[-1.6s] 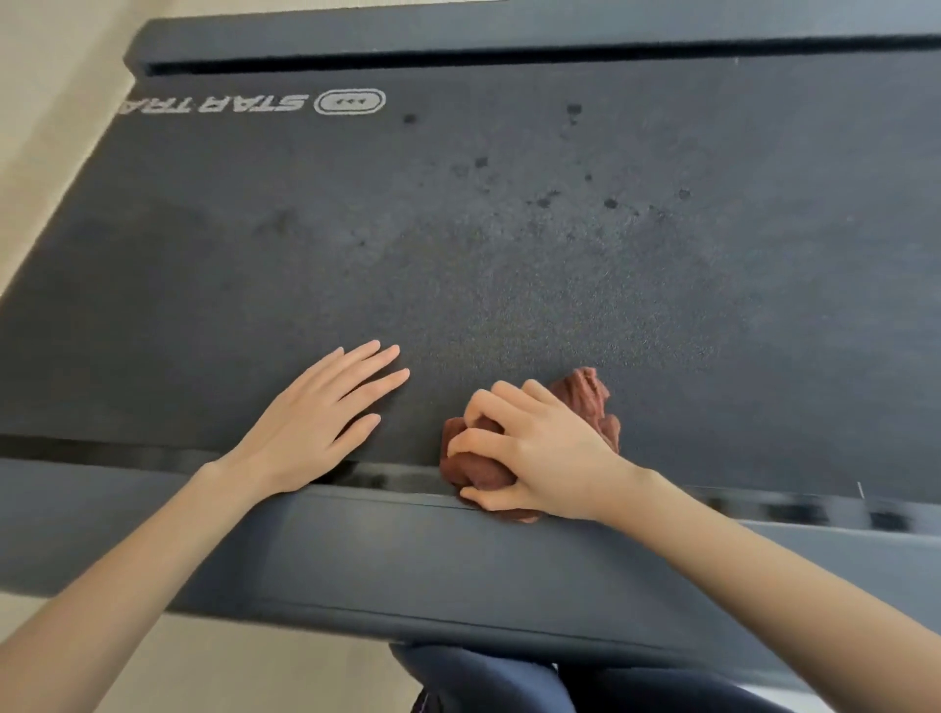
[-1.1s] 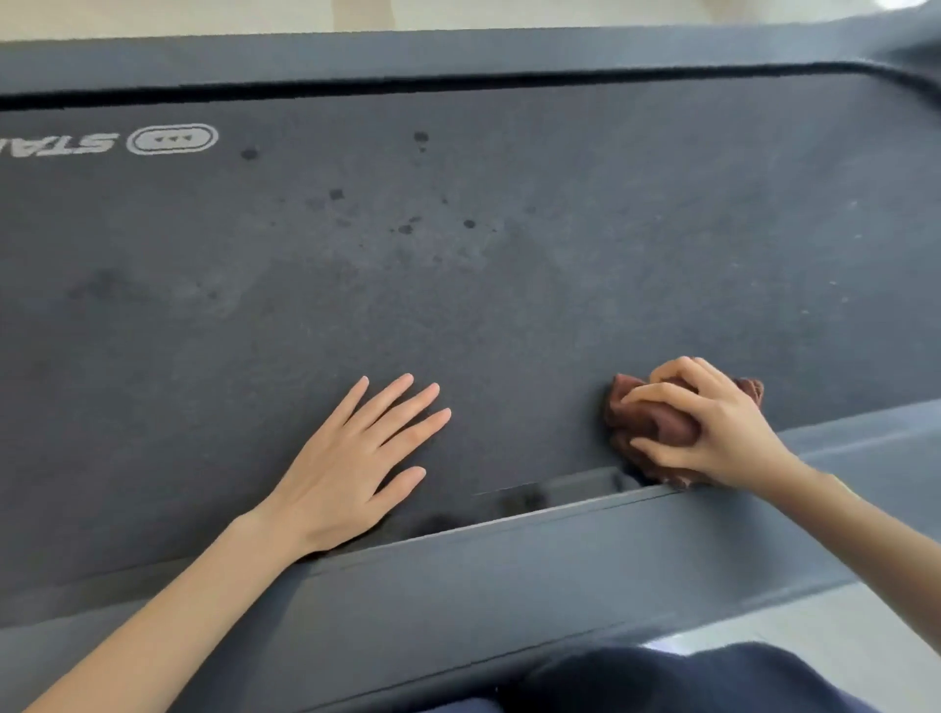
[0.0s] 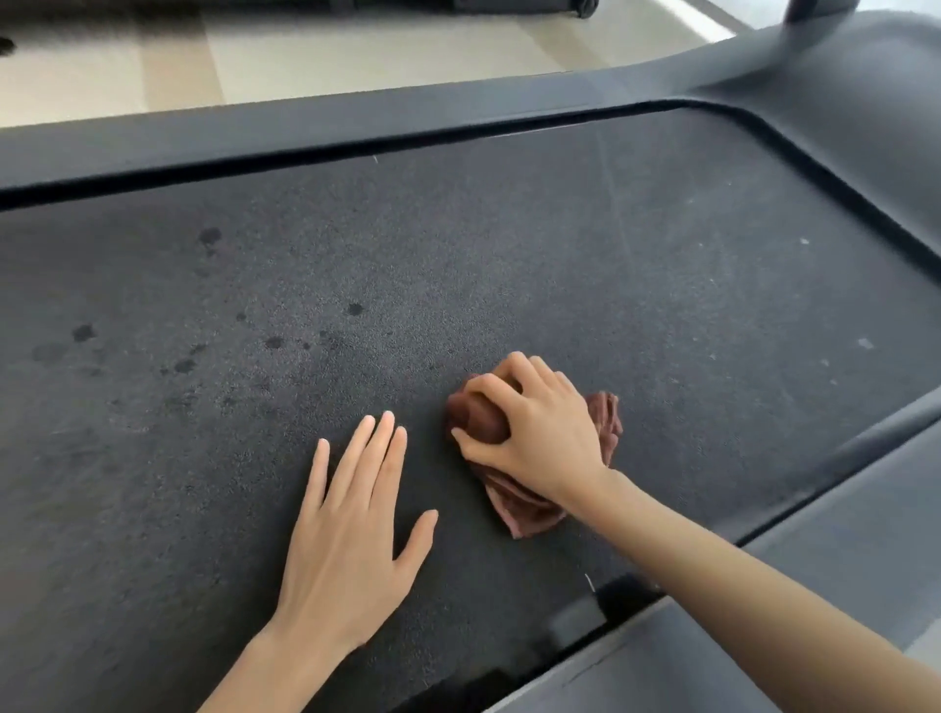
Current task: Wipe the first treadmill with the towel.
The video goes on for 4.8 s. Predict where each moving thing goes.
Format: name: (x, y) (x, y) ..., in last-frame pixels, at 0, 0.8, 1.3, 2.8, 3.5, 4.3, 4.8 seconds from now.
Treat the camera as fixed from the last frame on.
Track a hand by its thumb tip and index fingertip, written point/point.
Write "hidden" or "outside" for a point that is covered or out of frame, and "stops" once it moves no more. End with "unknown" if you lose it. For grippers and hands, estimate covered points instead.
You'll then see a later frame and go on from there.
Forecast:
brown towel: (526, 448) (502, 446) (620, 475) (680, 502) (795, 631) (759, 305) (774, 416)
left hand: (428, 510)/(396, 435) (429, 517)/(389, 435) (486, 489)/(453, 408) (609, 473)/(587, 392) (619, 483)/(588, 401) (661, 431)/(634, 369) (692, 431)/(660, 368)
right hand: (456, 427)/(472, 392) (425, 432)/(443, 400) (555, 467)/(564, 425) (626, 470)/(650, 435) (719, 575)/(740, 538) (720, 272)/(738, 256) (724, 398)/(724, 371)

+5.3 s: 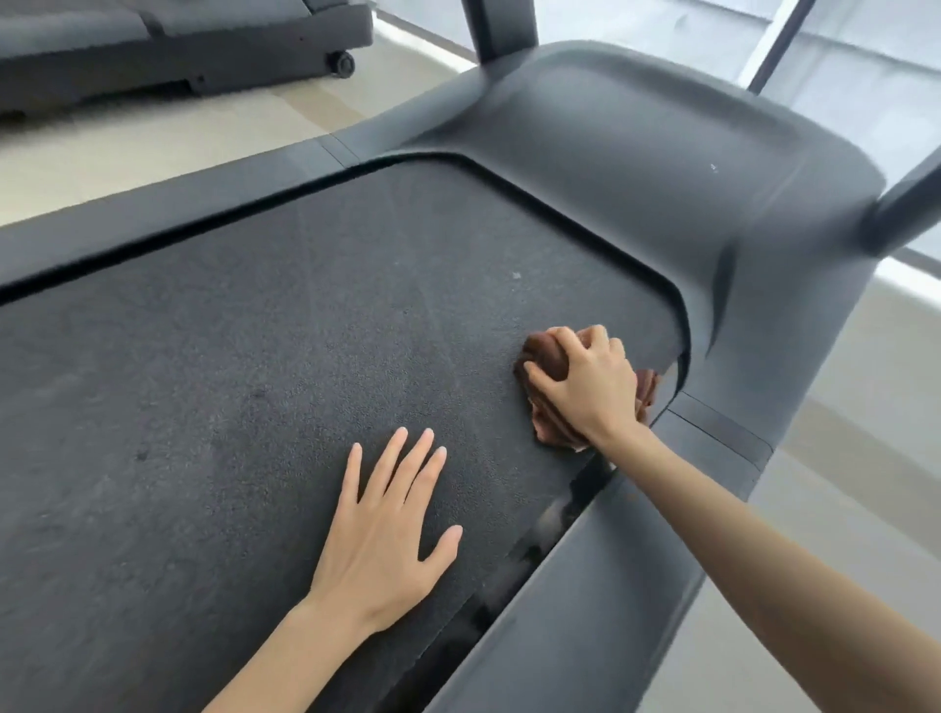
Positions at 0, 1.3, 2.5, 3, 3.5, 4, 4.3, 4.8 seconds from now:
brown towel: (576, 387) (337, 464) (347, 598) (18, 623) outside outside outside hidden
left hand: (455, 524)/(437, 451) (200, 633)/(179, 568) outside/(116, 628) outside outside unknown
right hand: (528, 363)/(548, 338) (254, 465)/(279, 425) (253, 614)/(273, 556) outside outside outside unknown

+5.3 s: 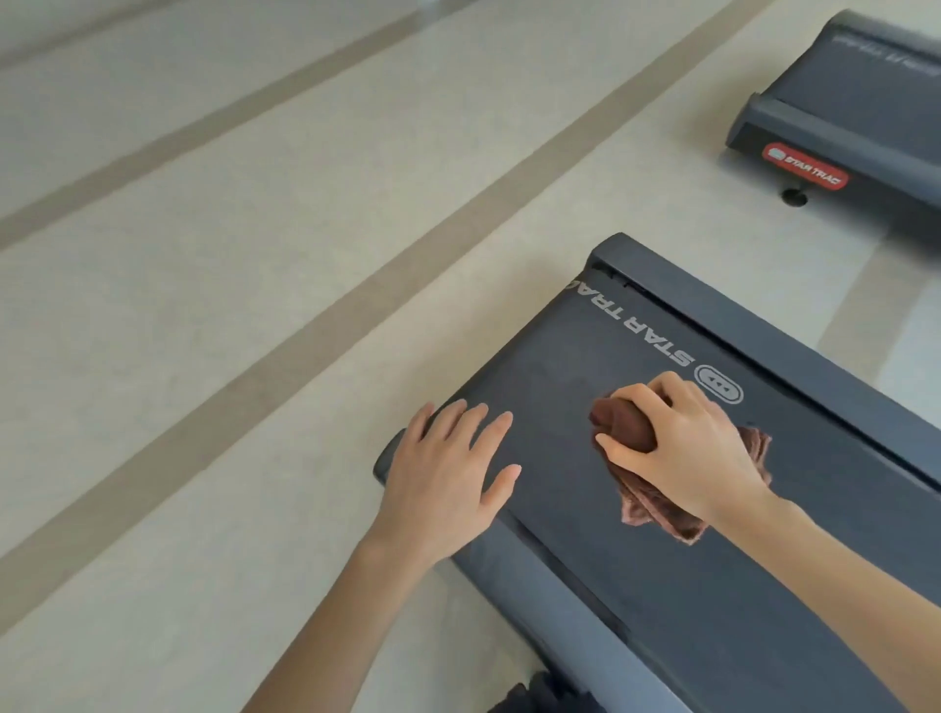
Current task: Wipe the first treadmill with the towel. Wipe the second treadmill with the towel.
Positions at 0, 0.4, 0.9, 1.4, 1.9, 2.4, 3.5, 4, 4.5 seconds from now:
brown towel: (669, 459) (679, 424) hidden outside outside outside outside outside outside
left hand: (509, 463)/(496, 420) (410, 377)/(425, 303) outside outside outside outside outside outside outside
right hand: (600, 437)/(612, 407) (555, 409)/(586, 344) outside outside outside outside outside outside outside

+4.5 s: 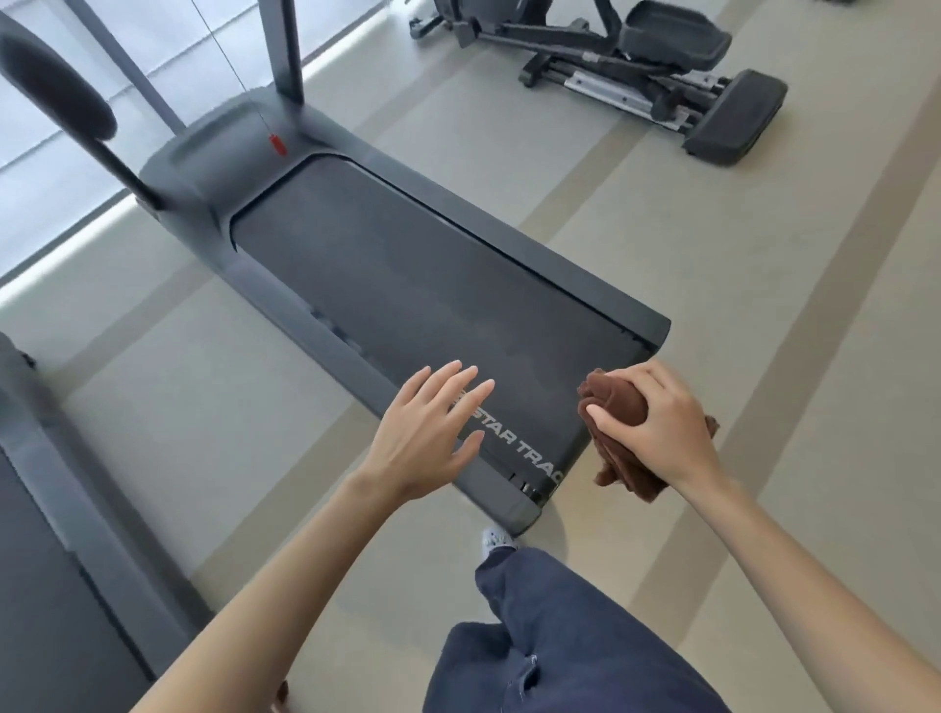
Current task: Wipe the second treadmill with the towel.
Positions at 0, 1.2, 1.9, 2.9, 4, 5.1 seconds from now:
brown towel: (635, 426) (550, 432) (572, 416) (563, 417) (500, 426) (486, 388)
left hand: (476, 431)/(483, 384) (500, 407)/(517, 393) (512, 420)/(526, 405) (511, 420)/(524, 403) (469, 387)/(474, 369) (460, 380)/(464, 362)
right hand: (592, 409)/(603, 382) (541, 412)/(555, 411) (559, 396)/(575, 394) (548, 403)/(563, 397) (481, 417)/(494, 409) (466, 376)/(477, 369)

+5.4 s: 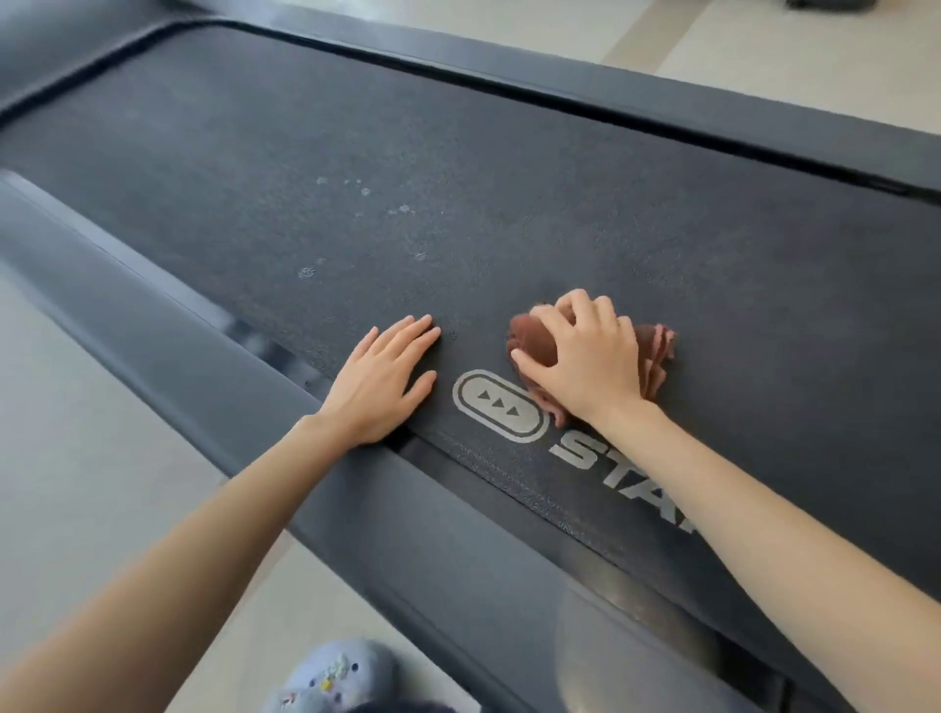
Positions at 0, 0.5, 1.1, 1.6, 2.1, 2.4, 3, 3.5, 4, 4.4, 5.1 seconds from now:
brown towel: (581, 360) (525, 336) (428, 390) (416, 366) (467, 301) (567, 232) (459, 238) (414, 243) (360, 294) (332, 353) (368, 239)
left hand: (432, 367)/(435, 322) (422, 334)/(427, 293) (351, 340)/(367, 291) (340, 336)/(360, 294) (335, 335)/(364, 305) (346, 339)/(366, 308) (342, 333)/(365, 306) (260, 298)/(252, 263) (241, 307)/(249, 267) stops
right hand: (517, 348)/(539, 315) (464, 316)/(489, 295) (387, 381)/(420, 343) (381, 353)/(415, 324) (428, 292)/(453, 265) (527, 202)/(567, 190) (413, 222)/(441, 199) (364, 227)/(394, 205) (315, 298)/(337, 270) (282, 374)/(298, 348) (316, 230)/(338, 212)

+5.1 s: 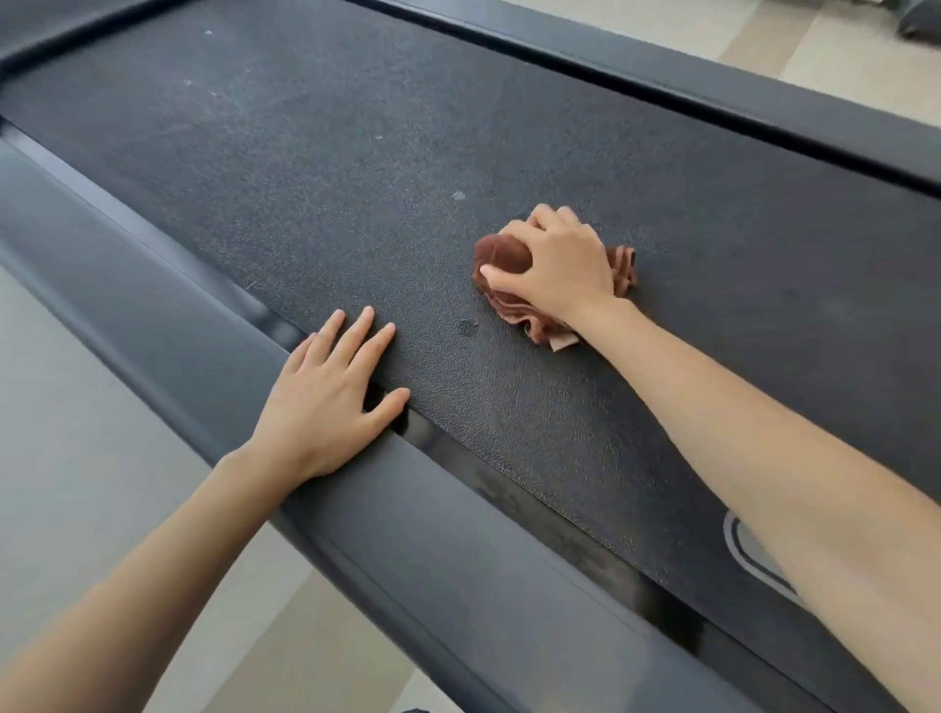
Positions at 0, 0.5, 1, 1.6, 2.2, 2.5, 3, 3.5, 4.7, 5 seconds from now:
brown towel: (544, 285) (665, 279) (552, 281) (457, 286) (414, 346) (429, 365) (329, 247) (296, 223) (295, 207) (323, 242)
left hand: (407, 389)/(390, 321) (409, 385)/(392, 320) (338, 320)/(338, 268) (331, 305)/(336, 251) (297, 299)/(319, 251) (291, 305)/(311, 250) (226, 250)/(242, 207) (176, 241)/(197, 219) (192, 189)/(216, 151) (231, 204)/(261, 170)
right hand: (481, 268)/(502, 244) (607, 262)/(635, 230) (504, 281)/(510, 248) (432, 304)/(422, 273) (366, 351)/(399, 319) (376, 366)/(404, 339) (275, 267)/(301, 235) (233, 232)/(257, 209) (249, 196)/(290, 184) (282, 232)/(328, 220)

